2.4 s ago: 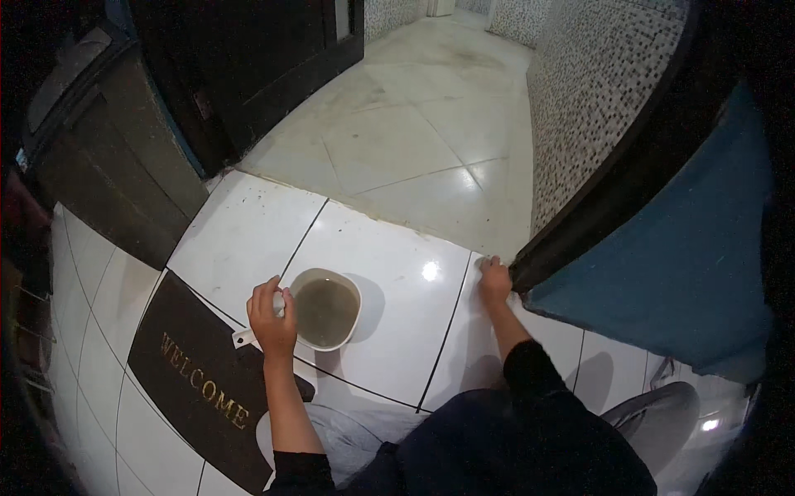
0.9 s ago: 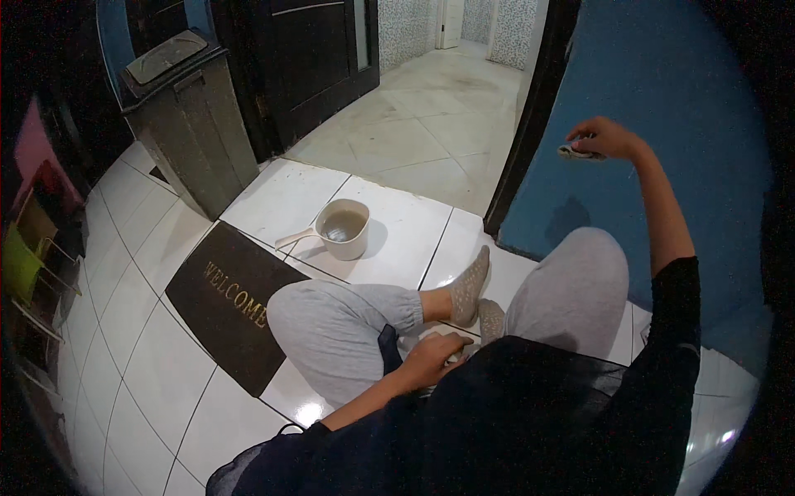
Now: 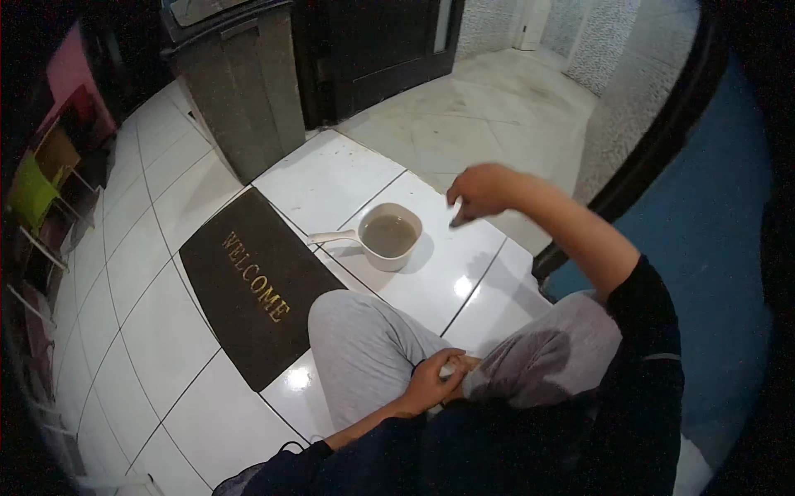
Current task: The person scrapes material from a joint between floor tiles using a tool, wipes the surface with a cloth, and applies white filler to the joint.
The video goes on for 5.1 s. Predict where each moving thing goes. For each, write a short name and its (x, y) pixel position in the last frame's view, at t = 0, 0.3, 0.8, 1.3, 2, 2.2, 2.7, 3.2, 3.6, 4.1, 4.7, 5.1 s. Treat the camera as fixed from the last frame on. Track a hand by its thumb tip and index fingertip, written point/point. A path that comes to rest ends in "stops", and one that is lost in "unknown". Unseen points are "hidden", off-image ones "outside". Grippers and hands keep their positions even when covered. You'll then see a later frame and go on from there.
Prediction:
gray-green cloth: (461, 221) (430, 276) (367, 285) stops
small white sponge: (448, 368) (453, 363) (430, 343) (468, 289) (408, 236) hidden hidden hidden hidden (279, 271) (281, 387) (421, 254)
left hand: (465, 368)/(464, 353) (467, 362)/(465, 343) (430, 332)/(430, 319) (453, 273)/(442, 262) (398, 273)/(407, 274) (412, 272)/(420, 275) (417, 272)/(425, 276) (414, 271)/(422, 275) (419, 264)/(427, 267) (374, 275)/(381, 267) (197, 416)/(196, 407) (299, 310)/(292, 297)
right hand: (461, 227)/(461, 206) (426, 276)/(420, 273) (403, 278)/(386, 266) (476, 302)/(460, 285) (409, 246)/(401, 234) (378, 244)/(377, 243) (379, 248)/(381, 246) (377, 247)/(382, 246) (380, 232)/(379, 230) (279, 287)/(268, 268) (287, 379)/(273, 381) (419, 263)/(415, 247)

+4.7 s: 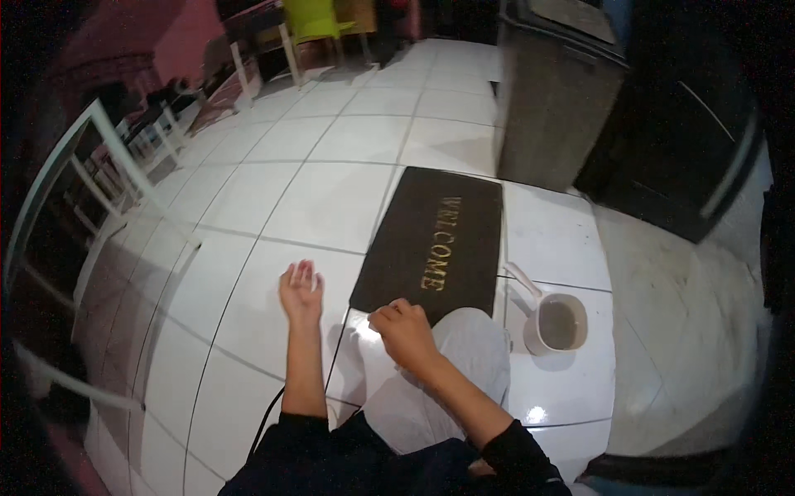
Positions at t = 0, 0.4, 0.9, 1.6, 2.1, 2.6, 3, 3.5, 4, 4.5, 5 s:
small white sponge: (374, 324) (558, 356) (639, 414) (570, 402) (581, 388) (581, 388) (579, 364) (578, 368) (583, 377) (580, 370) (570, 359)
left hand: (290, 267)/(296, 262) (452, 297)/(455, 284) (563, 438)/(571, 429) (545, 406)/(542, 405) (539, 420)/(536, 416) stops
right hand: (384, 325)/(374, 314) (550, 361)/(561, 347) (640, 416)/(643, 412) (565, 402)/(574, 396) (573, 392)/(592, 382) (575, 393)/(583, 384) (578, 371)/(585, 359) (579, 371)/(582, 361) (585, 374)/(587, 369) (581, 373)/(583, 364) (575, 363)/(576, 357)

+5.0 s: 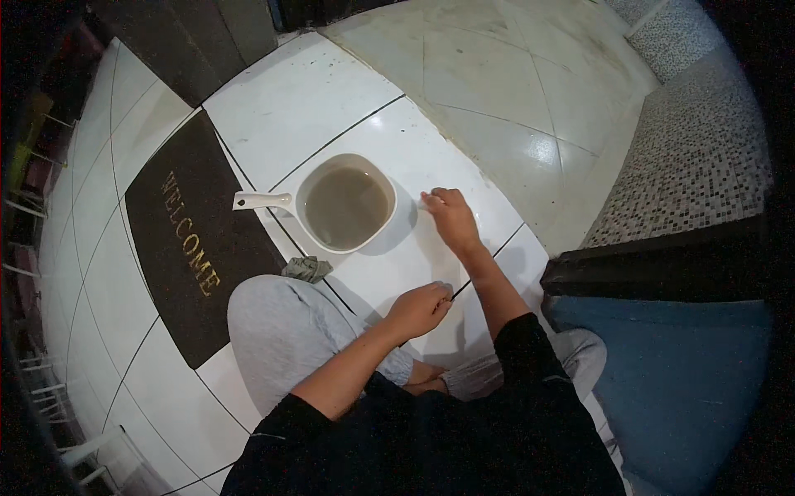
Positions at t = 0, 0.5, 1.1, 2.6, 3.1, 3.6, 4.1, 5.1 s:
small white sponge: (424, 205) (433, 204) (460, 210) (452, 211) (451, 209) stops
right hand: (433, 205)/(430, 196) (442, 208)/(437, 196) (462, 211)/(459, 200) (458, 214)/(454, 199) (459, 212)/(455, 197) (451, 207)/(449, 192) stops

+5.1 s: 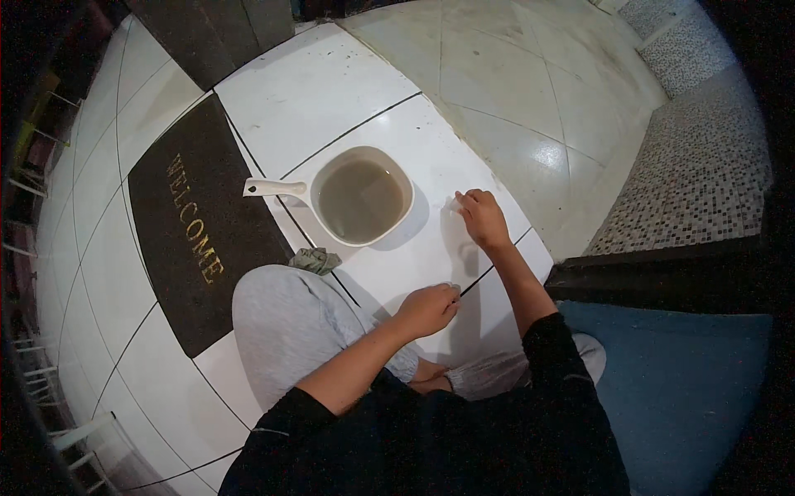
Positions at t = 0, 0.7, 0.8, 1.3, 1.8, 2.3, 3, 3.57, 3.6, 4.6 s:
small white sponge: (457, 205) (464, 210) (453, 207) (445, 204) (458, 207) (469, 211) (449, 205) (466, 212) (464, 211) (434, 202)
right hand: (460, 209)/(456, 196) (468, 213)/(462, 198) (461, 210)/(455, 195) (456, 209)/(447, 194) (467, 211)/(458, 197) (473, 212)/(466, 199) (458, 211)/(450, 195) (475, 217)/(467, 204) (470, 216)/(463, 202) (448, 209)/(439, 194)

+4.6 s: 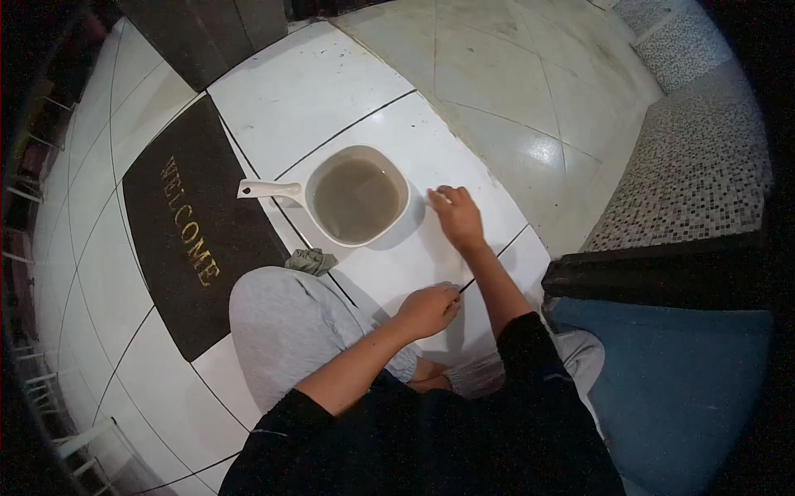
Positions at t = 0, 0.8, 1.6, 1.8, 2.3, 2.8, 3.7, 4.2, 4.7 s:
small white sponge: (430, 201) (468, 209) (457, 211) (455, 201) (456, 212) (453, 206) stops
right hand: (444, 207)/(434, 193) (471, 215)/(465, 199) (464, 215)/(459, 201) (460, 208)/(456, 193) (461, 215)/(456, 200) (457, 212)/(453, 197) (452, 204)/(447, 192) (453, 209)/(445, 195) (459, 209)/(450, 196)

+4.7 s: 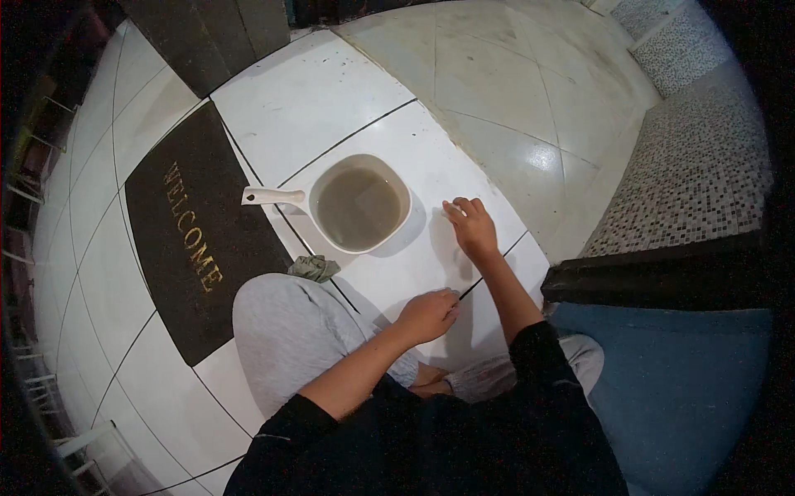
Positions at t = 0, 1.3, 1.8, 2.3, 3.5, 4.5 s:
small white sponge: (446, 213) (424, 209) (431, 207) (450, 209) (454, 217) (451, 225)
right hand: (457, 217)/(449, 204) (436, 213)/(429, 200) (443, 212)/(435, 199) (457, 216)/(453, 201) (463, 220)/(454, 207) (461, 225)/(454, 212)

